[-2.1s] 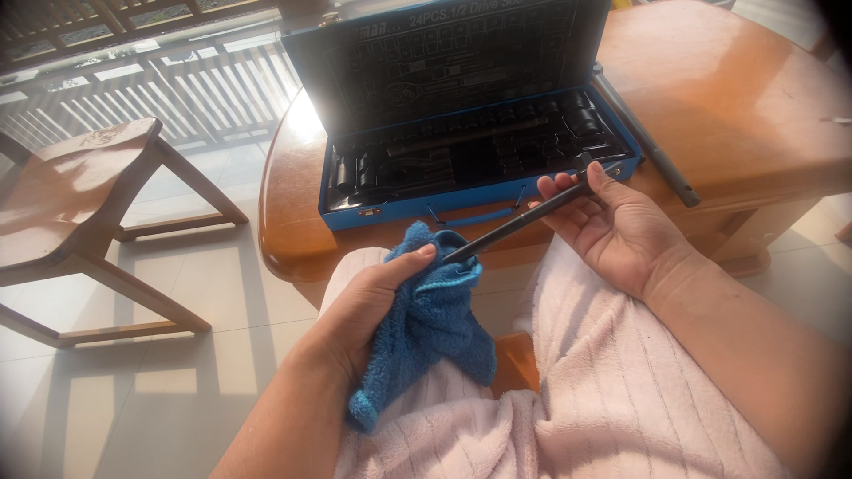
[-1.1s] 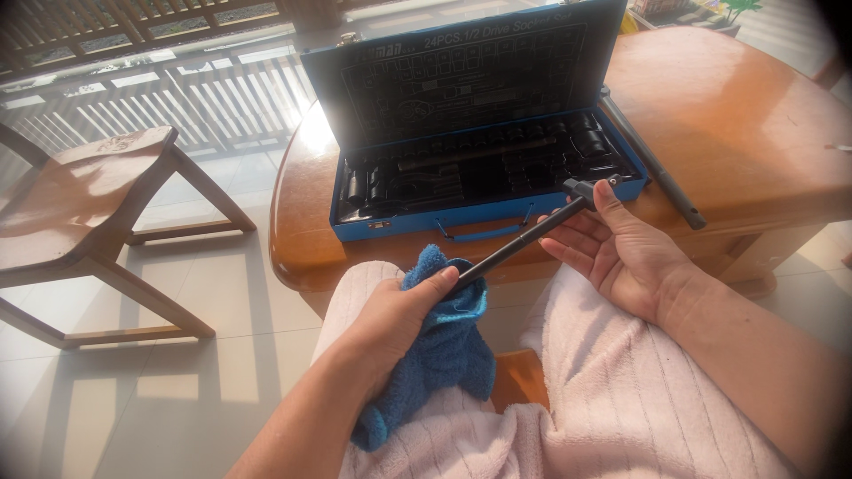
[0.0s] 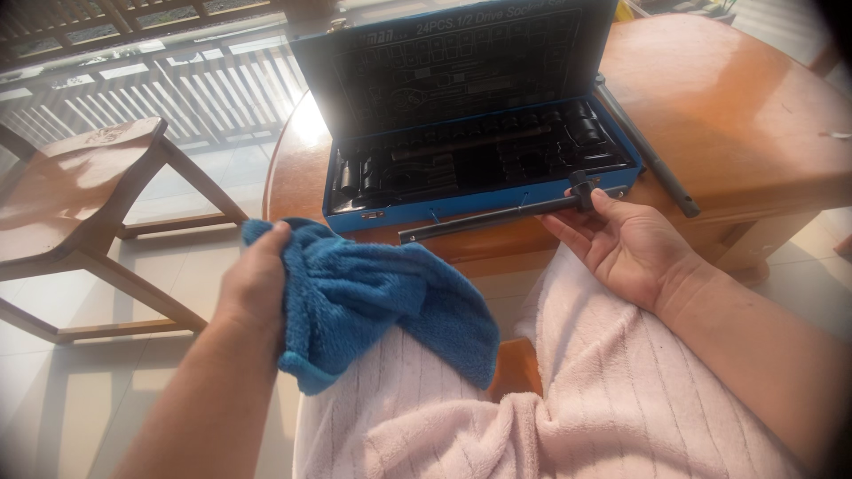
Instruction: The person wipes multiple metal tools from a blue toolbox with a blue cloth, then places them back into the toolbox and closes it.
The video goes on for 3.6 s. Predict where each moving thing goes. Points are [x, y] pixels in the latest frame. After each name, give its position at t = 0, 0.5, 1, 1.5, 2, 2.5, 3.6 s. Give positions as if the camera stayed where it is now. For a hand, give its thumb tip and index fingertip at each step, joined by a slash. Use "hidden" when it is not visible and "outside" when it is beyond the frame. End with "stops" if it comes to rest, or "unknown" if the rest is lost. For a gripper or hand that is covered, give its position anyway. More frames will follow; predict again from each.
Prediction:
blue cloth: [366, 295] [492, 260] [461, 274] [468, 284] [459, 282] [431, 265] [438, 257]
black sliding T-handle bar: [506, 216] [511, 230] [494, 242] [496, 253] [487, 228] [508, 143] [516, 154]
left hand: [283, 223]/[316, 236] [505, 277]/[496, 221] [476, 276]/[460, 267] [483, 282]/[462, 281] [470, 269]/[450, 277] [418, 227]/[426, 247] [428, 218]/[435, 238]
right hand: [597, 186]/[570, 194] [566, 200]/[540, 211] [575, 188]/[551, 197] [574, 195]/[560, 206] [512, 210]/[510, 223] [545, 133]/[527, 138] [563, 150]/[564, 133]

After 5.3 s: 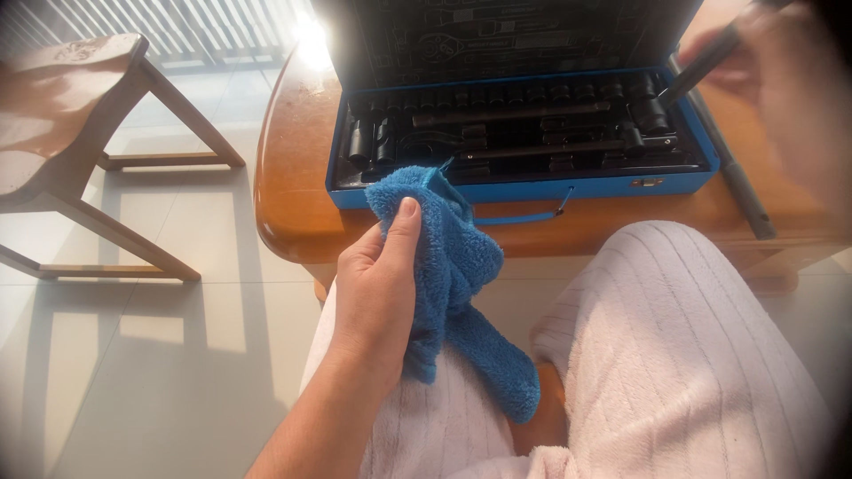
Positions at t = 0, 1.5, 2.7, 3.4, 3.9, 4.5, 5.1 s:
blue cloth: [450, 273] [483, 329] [494, 300] [487, 318] [462, 326] [504, 270] [491, 279]
short black socket extension: [706, 60] [518, 384] [512, 314] [498, 291] [494, 289] [515, 292] [511, 312]
left hand: [403, 206]/[439, 233] [494, 249]/[495, 270] [476, 232]/[488, 248] [487, 256]/[499, 279] [426, 243]/[476, 266] [527, 235]/[471, 183] [507, 188]/[481, 190]
right hand: [814, 36]/[794, 35] [503, 345]/[491, 336] [522, 310]/[497, 321] [506, 325]/[493, 324] [512, 319]/[492, 322] [510, 320]/[505, 306] [532, 303]/[508, 327]

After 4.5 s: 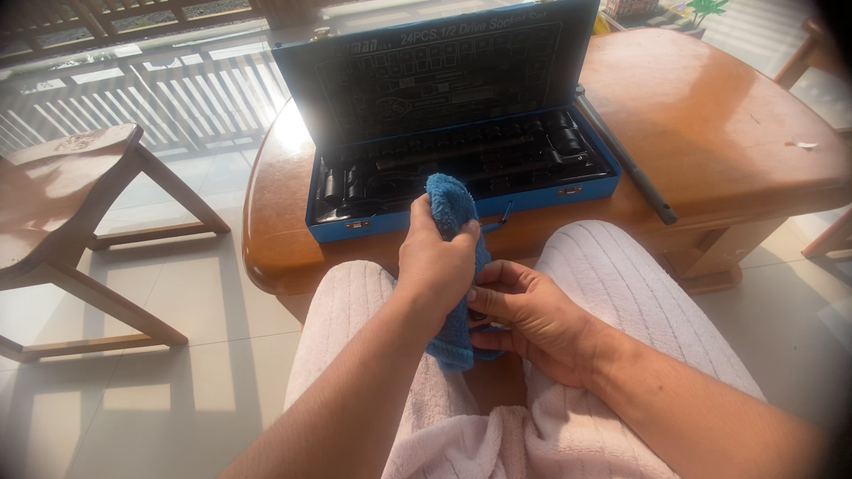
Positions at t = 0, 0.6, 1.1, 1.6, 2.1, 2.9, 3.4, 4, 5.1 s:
blue cloth: [459, 259] [447, 262] [482, 252] [440, 257] [451, 319] [439, 283] [467, 303] [474, 294] [461, 278]
short black socket extension: [469, 273] [463, 282] [485, 265] [468, 213] [436, 251] [506, 233] [511, 236] [505, 241] [502, 234]
left hand: [471, 225]/[427, 195] [446, 185]/[433, 197] [499, 219]/[486, 221] [415, 188]/[438, 217] [453, 261]/[459, 267] [421, 228]/[416, 228] [441, 244]/[470, 278] [449, 256]/[465, 271] [431, 249]/[448, 251]
right hand: [464, 289]/[462, 286] [475, 268]/[460, 290] [483, 265]/[471, 262] [480, 238]/[461, 241] [468, 252]/[457, 276] [502, 223]/[495, 237] [508, 231]/[496, 227] [503, 229]/[489, 239] [504, 222]/[486, 237]

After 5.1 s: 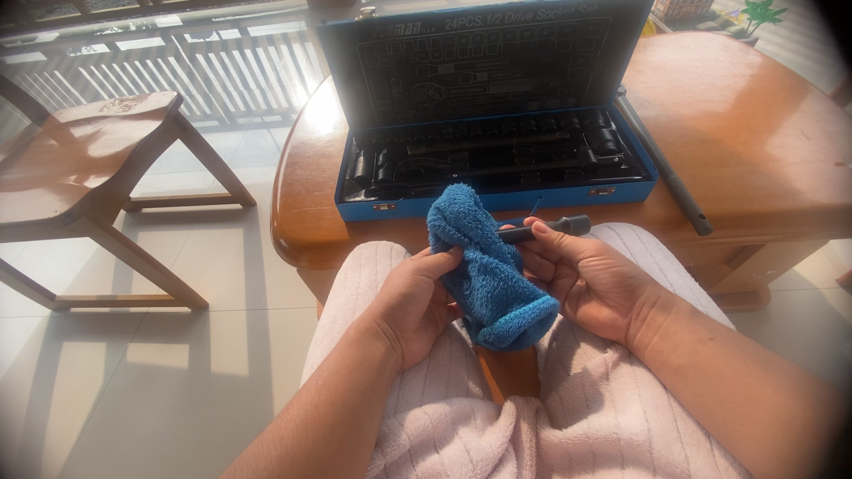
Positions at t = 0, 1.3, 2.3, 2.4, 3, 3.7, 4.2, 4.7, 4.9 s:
blue cloth: [486, 273] [469, 253] [303, 114] [311, 137] [415, 260] [463, 296] [443, 291] [456, 300] [460, 300]
short black socket extension: [532, 232] [553, 230] [527, 219] [525, 223] [453, 268] [497, 277] [489, 291] stops
left hand: [459, 240]/[474, 244] [455, 226]/[452, 229] [234, 36]/[251, 29] [272, 53]/[294, 40] [430, 152]/[426, 182] [460, 179]/[426, 138] [421, 176]/[464, 207] [465, 188]/[475, 223] [461, 185]/[469, 220]
right hand: [535, 220]/[515, 234] [549, 200]/[529, 223] [531, 202]/[503, 210] [525, 205]/[500, 213] [445, 235]/[418, 252] [480, 232]/[463, 248] [483, 261]/[464, 262] [482, 274]/[465, 294] [471, 283]/[467, 293]

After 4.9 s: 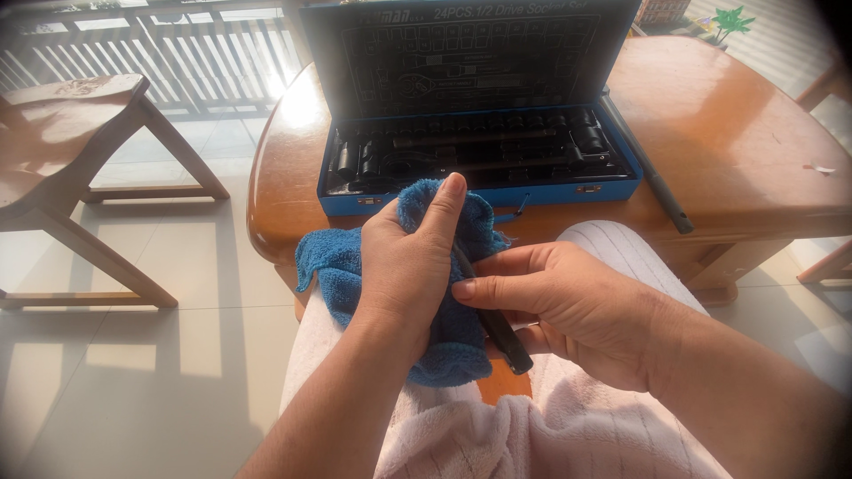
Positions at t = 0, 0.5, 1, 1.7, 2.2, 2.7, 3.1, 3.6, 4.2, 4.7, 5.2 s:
blue cloth: [450, 299] [436, 274] [382, 277] [431, 312] [437, 294] [432, 293] [420, 264] [422, 266] [443, 280] [446, 282] [439, 329]
short black socket extension: [479, 295] [478, 285] [484, 284] [475, 299] [467, 277] [455, 272] [441, 256] [439, 238] [452, 201] [447, 192] [455, 198]
left hand: [454, 181]/[459, 218] [423, 159]/[449, 215] [478, 189]/[469, 159] [470, 166]/[446, 208] [440, 185]/[467, 214] [410, 179]/[475, 228] [389, 149]/[435, 198] [409, 164]/[435, 186] [447, 165]/[476, 196] [435, 155]/[453, 183] [481, 200]/[467, 239]
right hand: [463, 282]/[457, 292] [478, 253]/[458, 284] [470, 247]/[460, 273] [482, 259]/[453, 281] [462, 234]/[432, 259] [454, 266]/[433, 266] [448, 256]/[435, 270] [441, 254]/[437, 259] [445, 236]/[445, 235] [449, 225]/[438, 227] [487, 155]/[484, 186]

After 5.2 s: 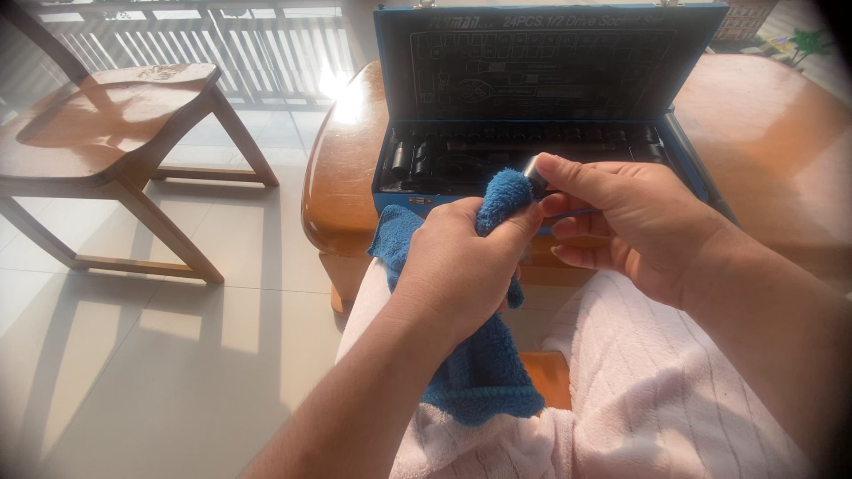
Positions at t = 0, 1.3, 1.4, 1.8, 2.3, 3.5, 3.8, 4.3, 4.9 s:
blue cloth: [486, 333] [501, 326] [502, 320] [535, 285] [531, 302] [533, 299] [518, 304] [510, 278] [451, 188]
short black socket extension: [516, 202] [572, 159] [577, 158] [578, 151] [551, 121] [536, 139] stops
long black breaker bar: [712, 186] [712, 186] [712, 186] [712, 186] [712, 186] [730, 176] [732, 175] [795, 177] [575, 181]
left hand: [545, 207]/[521, 244] [506, 229]/[514, 254] [499, 229]/[507, 252] [533, 194]/[541, 217] [531, 224]/[535, 243] [518, 214]/[517, 247] [505, 209]/[486, 248] [468, 194]/[522, 227] [365, 72]/[406, 88]
right hand: [553, 160]/[544, 192] [557, 173]/[580, 122] [559, 172]/[588, 115] [557, 168]/[598, 125] [557, 136]/[550, 111] unknown

